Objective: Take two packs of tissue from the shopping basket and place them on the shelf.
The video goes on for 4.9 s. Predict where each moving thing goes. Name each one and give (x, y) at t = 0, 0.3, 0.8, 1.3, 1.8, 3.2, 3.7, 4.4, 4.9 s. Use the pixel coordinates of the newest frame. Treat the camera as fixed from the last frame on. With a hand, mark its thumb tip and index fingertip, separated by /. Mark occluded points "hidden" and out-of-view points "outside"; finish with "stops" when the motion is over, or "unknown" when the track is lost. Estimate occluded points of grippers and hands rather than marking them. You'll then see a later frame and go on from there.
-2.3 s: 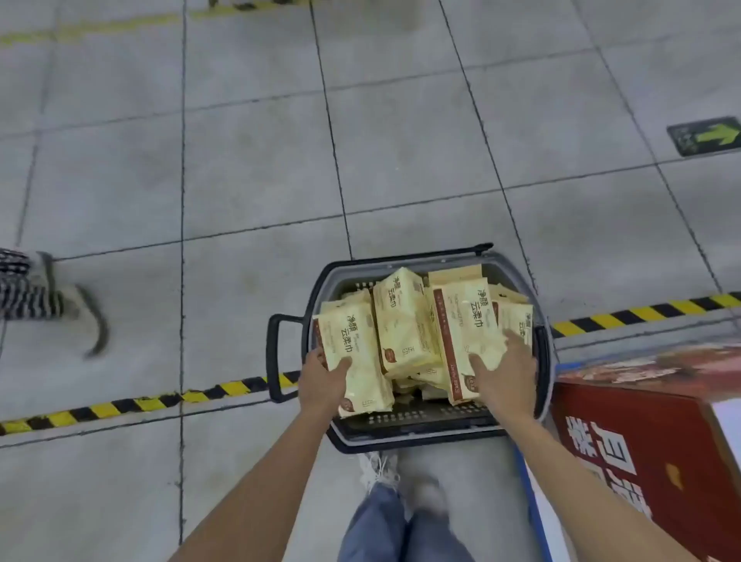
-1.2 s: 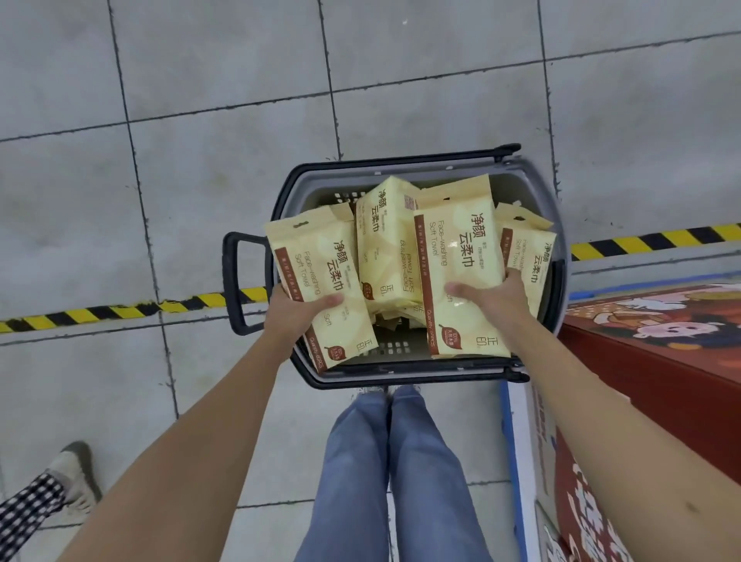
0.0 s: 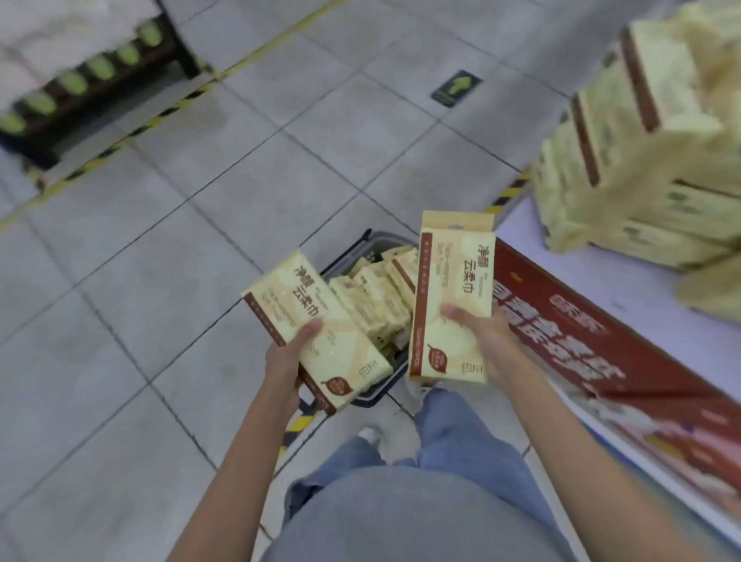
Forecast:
yellow tissue pack: (317, 331) (409, 381) (648, 559) outside outside outside outside outside outside
yellow tissue pack: (453, 299) (562, 467) outside outside outside outside outside outside outside
left hand: (325, 324)/(320, 321) (423, 379)/(417, 367) outside outside outside outside outside outside outside
right hand: (441, 315)/(456, 304) (543, 466)/(561, 459) outside outside outside outside outside outside outside

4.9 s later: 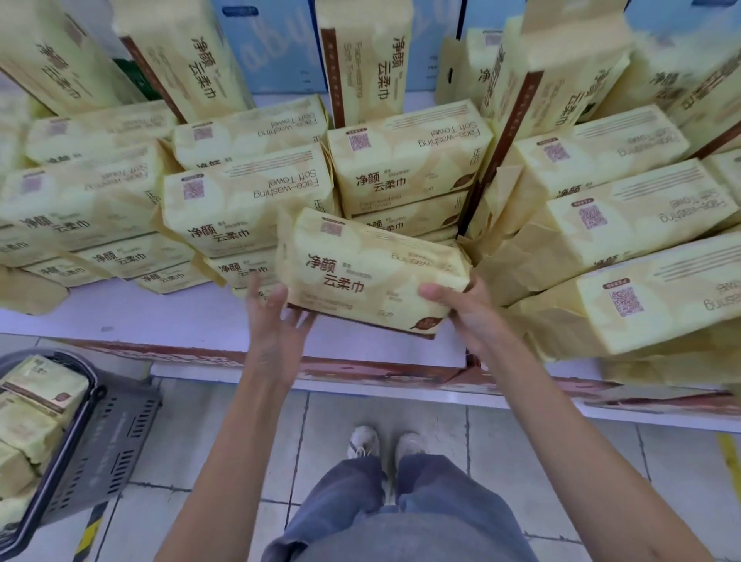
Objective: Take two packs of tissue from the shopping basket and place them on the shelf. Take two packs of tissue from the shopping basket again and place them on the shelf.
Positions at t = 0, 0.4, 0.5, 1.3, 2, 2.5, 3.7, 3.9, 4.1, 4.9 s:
yellow tissue pack: (373, 272) (390, 260) (395, 263) (408, 243) (413, 249) stops
left hand: (296, 285)/(275, 264) (361, 307)/(328, 264) (368, 307)/(333, 267) (381, 289)/(348, 254) (380, 293)/(337, 261) (328, 437)/(319, 422) outside outside outside outside
right hand: (415, 297)/(433, 264) (427, 270)/(449, 219) (428, 267)/(454, 220) (436, 250)/(471, 240) (425, 281)/(457, 263) (408, 412)/(409, 391) (57, 504)/(71, 478) outside/(4, 478) outside outside

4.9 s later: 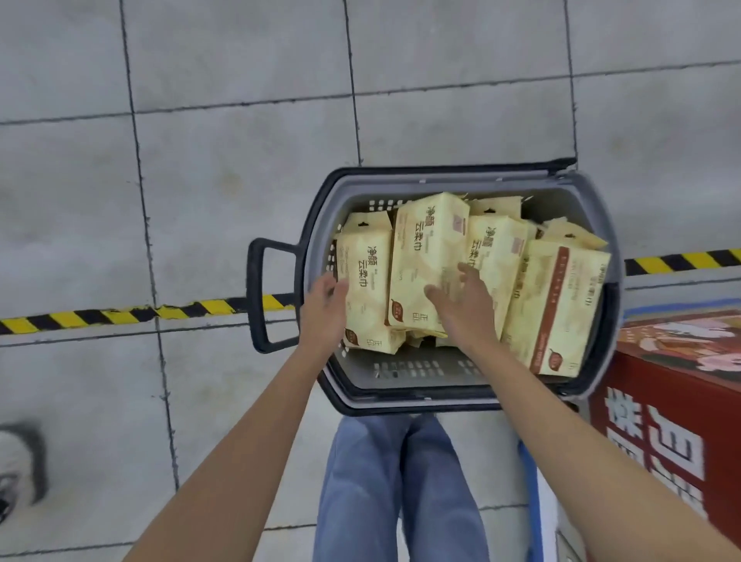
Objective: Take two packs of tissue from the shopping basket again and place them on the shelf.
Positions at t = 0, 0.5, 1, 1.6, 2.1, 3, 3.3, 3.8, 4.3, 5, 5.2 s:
yellow tissue pack: (368, 284) (367, 283) (377, 301) (330, 410) hidden hidden hidden outside outside hidden hidden
yellow tissue pack: (426, 262) (430, 256) (436, 263) (593, 352) outside outside outside outside outside hidden hidden
left hand: (344, 278)/(336, 273) (364, 271)/(339, 278) (378, 288)/(379, 292) (298, 368)/(322, 354) unknown
right hand: (426, 282)/(460, 260) (407, 266)/(471, 256) (427, 272)/(465, 259) (620, 404)/(628, 344) outside outside outside outside outside unknown

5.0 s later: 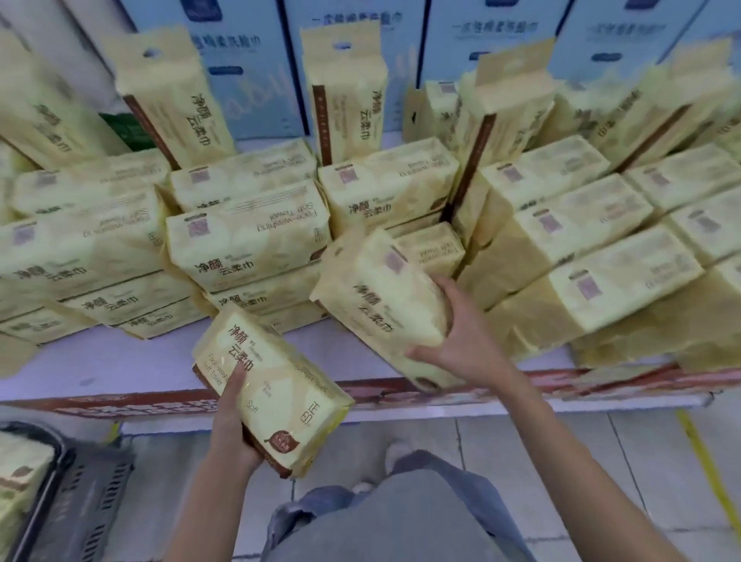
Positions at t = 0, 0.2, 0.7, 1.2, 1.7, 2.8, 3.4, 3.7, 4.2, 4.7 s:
yellow tissue pack: (273, 389) (270, 383) (295, 377) (313, 374) (358, 349) (413, 332) stops
yellow tissue pack: (388, 307) (375, 250) (399, 231) (399, 230) (407, 226) stops
left hand: (250, 361)/(267, 359) (246, 358)/(264, 356) (271, 353)/(286, 349) (293, 348)/(305, 346) (362, 339)/(356, 333) (384, 361)/(362, 339) (388, 355)/(363, 334) (368, 369)/(346, 355) (322, 487)/(318, 475) outside
right hand: (396, 348)/(416, 270) (399, 282)/(381, 204) (430, 252)/(388, 192) (429, 249)/(410, 184) (383, 377)/(400, 346) (434, 321)/(450, 314) (430, 329)/(435, 344) (429, 365)/(430, 358) (408, 460)/(403, 440) outside/(285, 540)

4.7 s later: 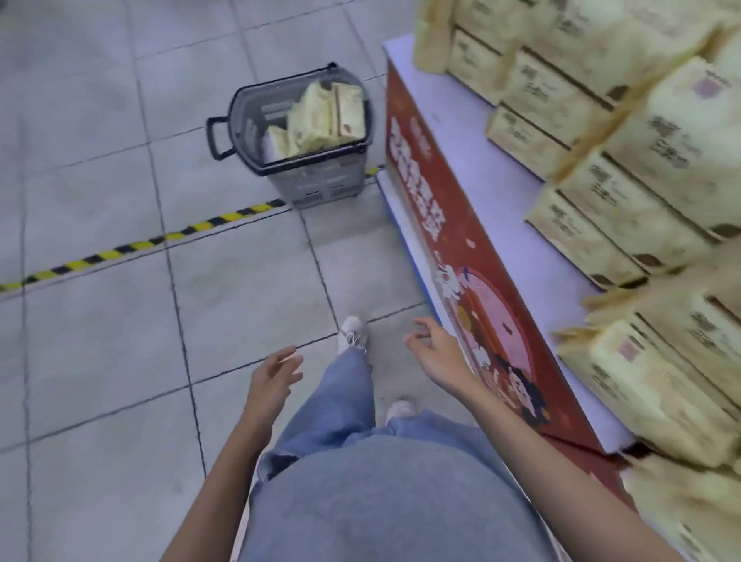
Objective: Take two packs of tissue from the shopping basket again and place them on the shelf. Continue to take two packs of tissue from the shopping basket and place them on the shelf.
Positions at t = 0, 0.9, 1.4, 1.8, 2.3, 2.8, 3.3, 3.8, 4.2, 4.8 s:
yellow tissue pack: (313, 116) (313, 116) (313, 116) (313, 116) (315, 114) (315, 115) (306, 108) (250, 22) outside outside
yellow tissue pack: (348, 111) (348, 111) (348, 111) (348, 111) (348, 114) (346, 109) (341, 106) (318, 11) outside (269, 55)
left hand: (302, 356)/(301, 348) (248, 113)/(251, 115) (250, 50)/(252, 59) (300, 76)/(295, 85) (311, 108)/(304, 122) (314, 107)/(307, 126) (307, 103)/(305, 117) (253, 18)/(252, 36) outside outside/(221, 19)
right hand: (407, 334)/(412, 320) (336, 142)/(344, 141) (318, 45)/(325, 52) (345, 82)/(354, 85) (346, 113)/(361, 117) (341, 97)/(354, 118) (335, 106)/(340, 111) (311, 11)/(317, 13) outside (265, 45)/(281, 59)

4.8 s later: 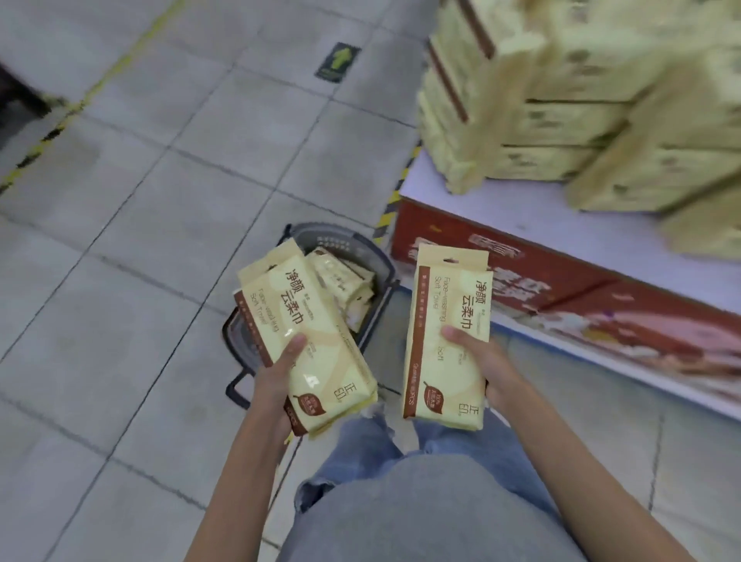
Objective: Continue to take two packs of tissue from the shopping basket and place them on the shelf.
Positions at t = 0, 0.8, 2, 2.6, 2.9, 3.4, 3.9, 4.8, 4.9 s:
yellow tissue pack: (306, 342) (678, 500) outside outside outside outside outside outside outside
yellow tissue pack: (448, 338) outside outside outside outside outside outside stops
left hand: (308, 339)/(310, 335) (693, 511)/(658, 476) outside outside outside outside outside outside outside
right hand: (438, 334)/(441, 325) outside outside outside outside outside outside outside outside

